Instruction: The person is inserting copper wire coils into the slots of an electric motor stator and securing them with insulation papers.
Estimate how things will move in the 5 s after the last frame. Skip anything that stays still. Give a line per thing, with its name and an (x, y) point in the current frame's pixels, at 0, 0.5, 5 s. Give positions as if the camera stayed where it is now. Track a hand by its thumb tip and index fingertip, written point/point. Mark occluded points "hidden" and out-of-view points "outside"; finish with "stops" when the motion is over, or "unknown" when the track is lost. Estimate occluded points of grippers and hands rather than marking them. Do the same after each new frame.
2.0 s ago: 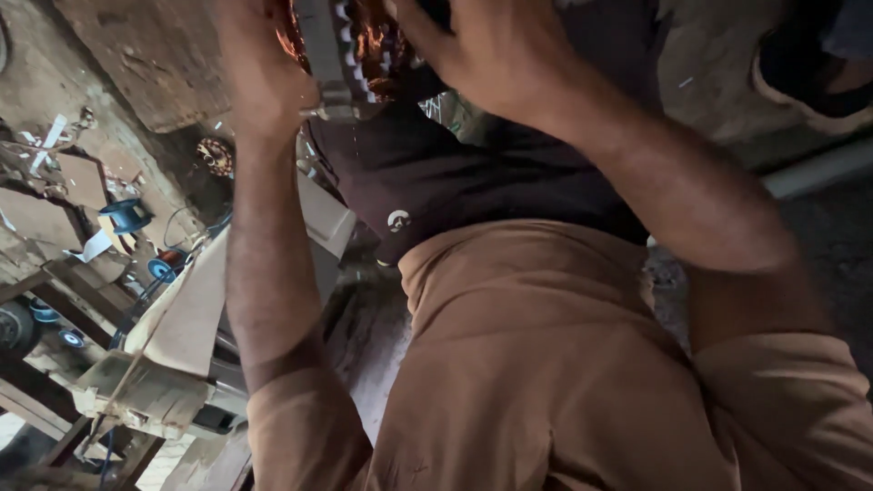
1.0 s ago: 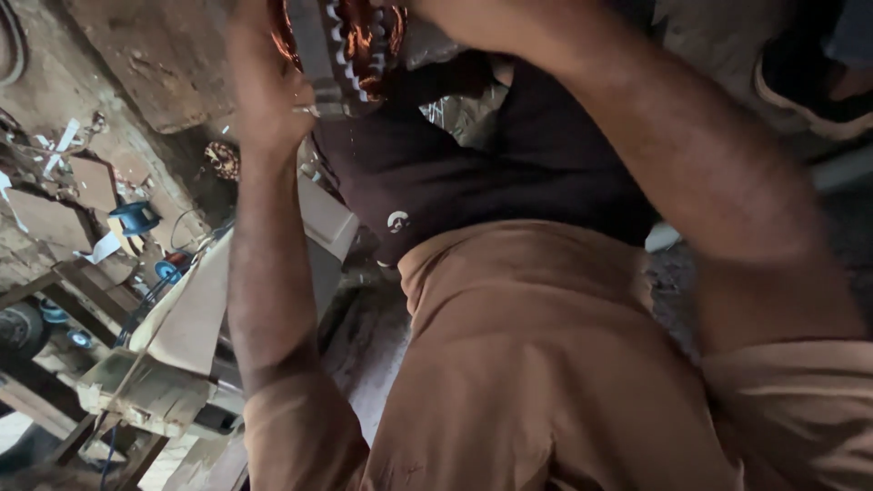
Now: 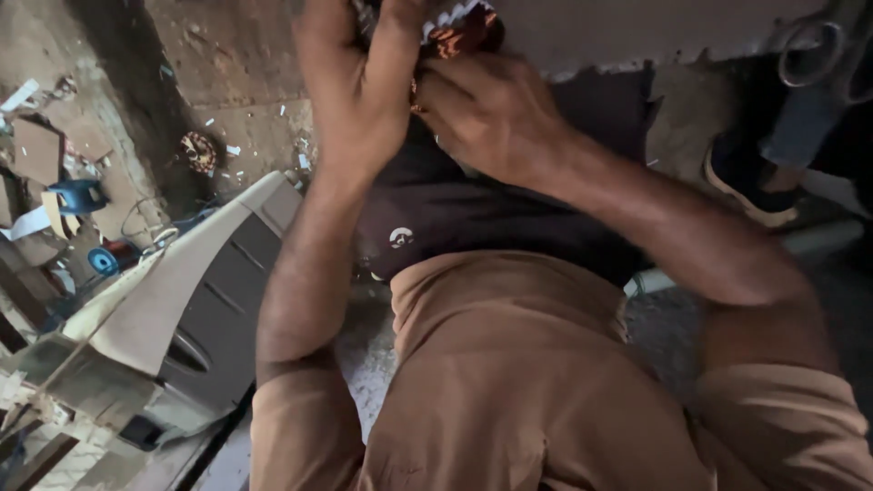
stator wound with copper coils: (430, 30) (435, 34) outside
left hand: outside/(395, 1) outside/(393, 5) outside
right hand: (425, 111)/(430, 93) (429, 108)/(430, 88) (413, 67)/(436, 53)

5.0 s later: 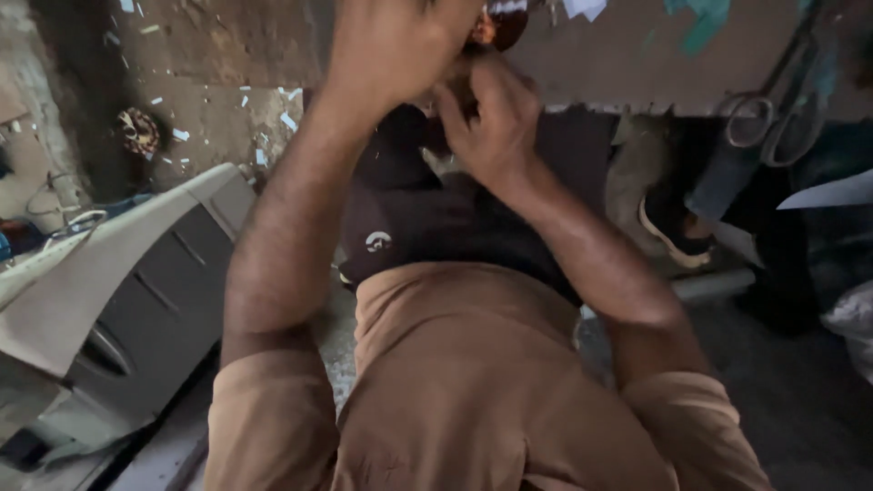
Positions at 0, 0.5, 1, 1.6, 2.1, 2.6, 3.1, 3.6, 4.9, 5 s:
stator wound with copper coils: (475, 30) (470, 31) (462, 27) (452, 20) (460, 30) (462, 42) (472, 37) (472, 29) (466, 50) (463, 48)
right hand: (434, 85)/(459, 77) (464, 89)/(456, 82) (494, 92)/(486, 67) (463, 109)/(481, 72) (462, 108)/(485, 92) (501, 109)/(515, 53) (585, 11)/outside (497, 96)/(499, 71) (496, 85)/(509, 18) (496, 82)/(509, 16)

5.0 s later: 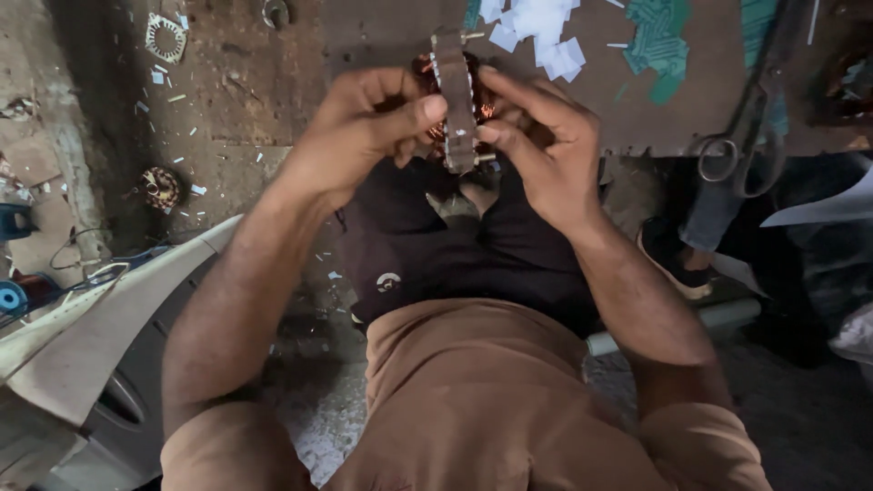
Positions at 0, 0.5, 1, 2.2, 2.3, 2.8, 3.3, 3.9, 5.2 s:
left hand: (439, 105)/(429, 118) (425, 104)/(415, 98) (434, 140)/(427, 97) (411, 104)/(407, 85) (410, 102)/(406, 86) (409, 85)/(402, 82) (413, 89)/(403, 89) (405, 85)/(416, 117) (402, 75)/(415, 109)
right hand: (485, 129)/(492, 74) (494, 125)/(495, 84) (487, 131)/(486, 88) (482, 133)/(483, 90) (482, 134)/(482, 91) (479, 135)/(481, 90) (474, 138)/(473, 90) (495, 118)/(488, 80) (490, 110)/(487, 76)

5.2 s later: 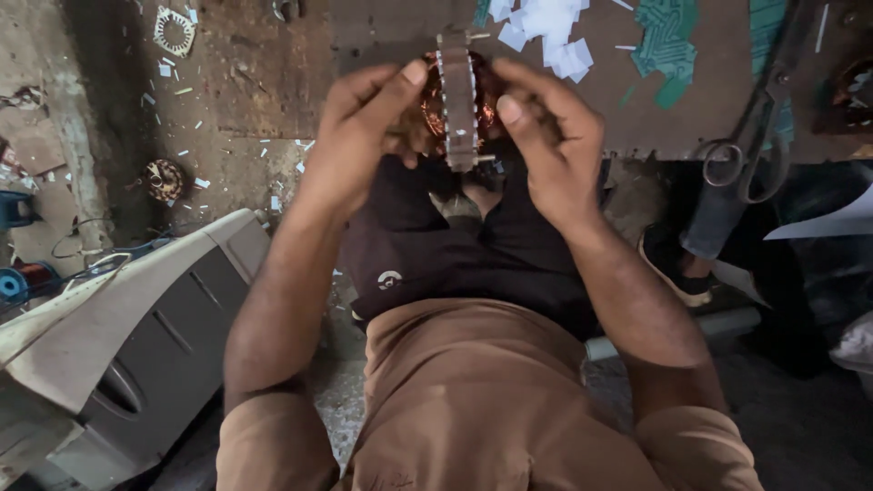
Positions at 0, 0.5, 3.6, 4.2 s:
left hand: (414, 68)/(425, 103) (433, 70)/(441, 101) (402, 39)/(378, 81) (399, 109)/(407, 75)
right hand: (502, 106)/(499, 71) (505, 124)/(507, 89) unknown

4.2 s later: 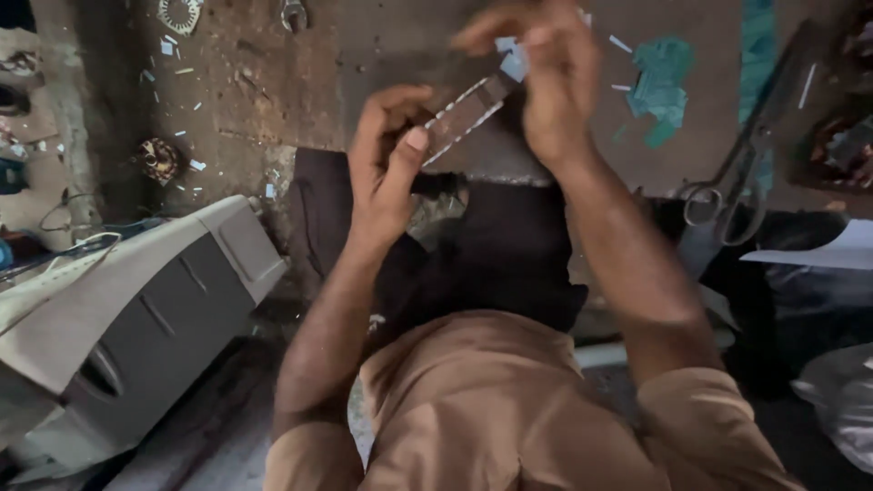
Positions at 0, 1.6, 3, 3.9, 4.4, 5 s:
unwound stator core with white slot liners: (461, 120) (459, 76) stops
copper wire coil loop: hidden hidden (505, 153) (543, 134) (563, 94) (540, 100)
left hand: (417, 131)/(423, 97) (366, 9)/(363, 8) (449, 143)/(459, 149) (448, 74)/(449, 120) (476, 26)/(478, 87) (504, 126)/(508, 121)
right hand: (523, 45)/(494, 1) outside (559, 169)/(561, 151) (663, 182)/(652, 172) (693, 139)/(673, 132) (518, 159)/(526, 137)

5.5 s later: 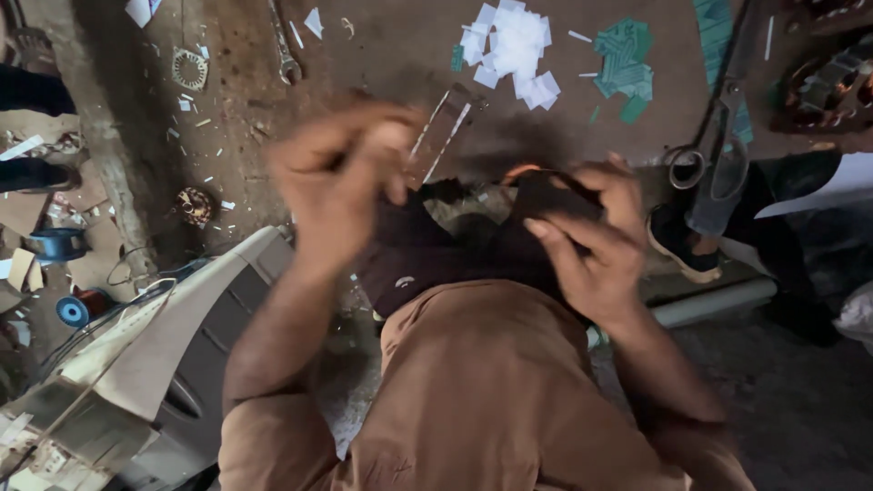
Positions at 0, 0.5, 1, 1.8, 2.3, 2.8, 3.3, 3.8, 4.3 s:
copper wire coil loop: (559, 194) (566, 207) (485, 150) (463, 139) (463, 145) (464, 151) (462, 154) (473, 155) (475, 154)
left hand: (404, 135)/(416, 122) (427, 127)/(406, 88) (411, 140)/(415, 123) (407, 139)/(410, 129) (409, 139)/(411, 128) (416, 125)/(423, 109) (417, 123)/(430, 105) (418, 116)/(429, 100) (411, 140)/(400, 87)
right hand: (529, 230)/(539, 211) (531, 220)/(542, 208) (447, 165)/(459, 155) (452, 166)/(457, 153) (468, 147)/(470, 134) (469, 148)/(468, 135) (477, 144)/(475, 132) (526, 141)/(525, 131) (564, 188)/(587, 150)

